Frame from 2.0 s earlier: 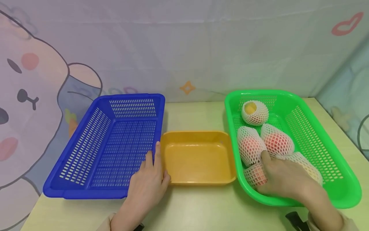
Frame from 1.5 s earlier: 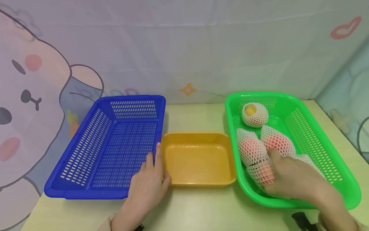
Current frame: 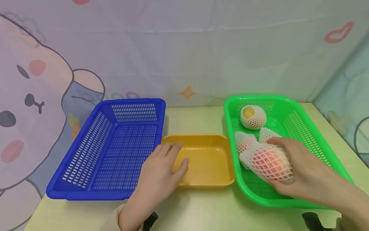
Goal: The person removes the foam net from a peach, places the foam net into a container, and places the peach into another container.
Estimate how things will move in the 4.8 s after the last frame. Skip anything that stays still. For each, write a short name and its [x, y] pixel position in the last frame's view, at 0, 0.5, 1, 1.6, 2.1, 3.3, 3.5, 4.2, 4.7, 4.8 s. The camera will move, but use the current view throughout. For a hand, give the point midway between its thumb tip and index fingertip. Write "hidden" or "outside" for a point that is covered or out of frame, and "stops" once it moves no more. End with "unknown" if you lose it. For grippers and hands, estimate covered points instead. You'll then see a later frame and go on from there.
red and cream peach: [271, 164] [245, 161] [237, 163] [232, 166] [229, 167] [218, 160] [218, 160] [214, 159] [211, 156] [210, 155]
white foam net: [267, 162] [241, 159] [234, 162] [230, 166] [228, 168] [221, 161] [221, 161] [222, 160] [228, 156] [229, 155]
left hand: [184, 149] [211, 153] [207, 158] [213, 163] [215, 164] [208, 159] [208, 160] [205, 158] [203, 155] [202, 154]
right hand: [261, 159] [238, 158] [232, 160] [229, 162] [225, 162] [238, 162] [239, 162] [246, 161] [254, 154] [256, 153]

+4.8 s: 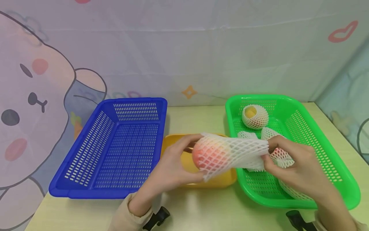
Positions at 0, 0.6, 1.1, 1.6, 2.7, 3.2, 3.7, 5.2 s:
red and cream peach: [211, 155] [201, 149] [179, 148] [145, 148] [134, 161] [138, 167] stops
white foam net: [231, 155] [238, 147] [234, 141] [209, 139] [176, 156] [177, 161] stops
left hand: [203, 153] [197, 148] [176, 147] [147, 147] [135, 162] [138, 166] [139, 163] [154, 150]
right hand: [258, 153] [261, 143] [256, 143] [223, 154] [177, 162] [172, 171] [171, 170] [195, 165]

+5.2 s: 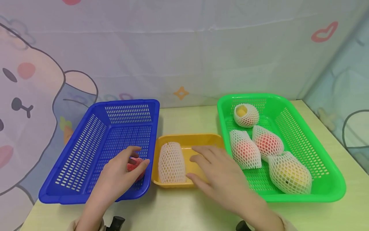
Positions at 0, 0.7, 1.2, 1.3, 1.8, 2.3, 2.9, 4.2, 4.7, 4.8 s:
yellow peach: [292, 174] [292, 174] [292, 174] [292, 174] [292, 174] [280, 173] [277, 173] [272, 154] [260, 142] [256, 139]
white foam net: [290, 173] [290, 173] [290, 173] [290, 173] [290, 173] [279, 173] [275, 172] [273, 153] [259, 140] [257, 138]
left hand: [147, 151] [157, 152] [158, 154] [157, 154] [158, 156] [158, 156] [158, 155] [160, 154] [164, 149] [165, 148]
right hand: [188, 165] [227, 151] [254, 156] [257, 157] [279, 155] [270, 164] [269, 170] [266, 151] [252, 138] [249, 137]

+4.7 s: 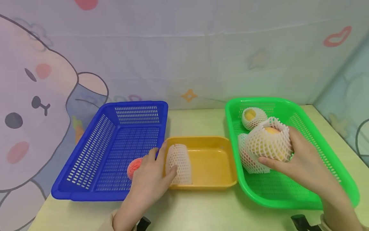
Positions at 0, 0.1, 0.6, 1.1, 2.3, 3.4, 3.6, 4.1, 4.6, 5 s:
yellow peach: [271, 144] [268, 142] [253, 141] [242, 140] [227, 148] [217, 154] [217, 154] [215, 154] [212, 151] [206, 147]
white foam net: [269, 143] [266, 141] [253, 140] [242, 139] [228, 148] [224, 153] [224, 153] [225, 152] [229, 148] [239, 144]
left hand: [171, 150] [172, 150] [201, 153] [215, 158] [214, 153] [209, 151] [208, 151] [208, 152] [205, 149] [202, 145]
right hand: [261, 142] [258, 141] [247, 137] [239, 135] [230, 141] [236, 139] [237, 140] [242, 142] [248, 139] [259, 135]

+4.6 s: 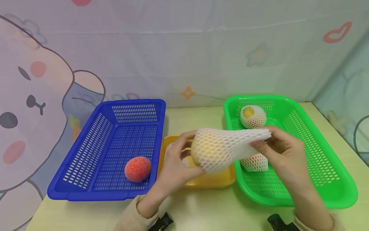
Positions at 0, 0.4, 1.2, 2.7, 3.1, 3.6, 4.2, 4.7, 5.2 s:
yellow peach: [210, 150] [204, 146] [159, 146] [113, 167] stops
white foam net: [227, 148] [238, 143] [231, 140] [195, 156] [194, 157] [196, 159] stops
pink-red peach: [253, 158] [253, 158] [253, 158] [253, 158] [253, 158] [253, 158] [253, 158] [253, 158] [249, 151]
white foam net: [254, 161] [254, 161] [254, 161] [254, 161] [254, 161] [254, 161] [254, 161] [254, 161] [246, 148]
left hand: [203, 148] [200, 144] [158, 143] [114, 157] [117, 158] [116, 154] [129, 147] [160, 149] [166, 154]
right hand: [246, 138] [258, 134] [247, 136] [192, 169] [196, 167] [198, 160] [215, 149] [236, 145] [243, 146]

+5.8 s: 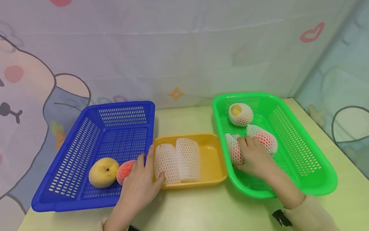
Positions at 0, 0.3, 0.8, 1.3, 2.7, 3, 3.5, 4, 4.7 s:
pink-red peach: [239, 151] [239, 151] [242, 142] [236, 137] [219, 132] [214, 136] [210, 139] [204, 144] [196, 147]
white foam net: [235, 149] [235, 149] [240, 137] [235, 133] [224, 132] [220, 135] [217, 138] [216, 143] [212, 145]
left hand: [159, 156] [159, 156] [159, 156] [161, 155] [200, 146] [195, 141] [192, 143] [196, 146] [191, 149]
right hand: [233, 150] [233, 150] [235, 138] [228, 134] [221, 125] [218, 128] [217, 131] [217, 133] [222, 136]

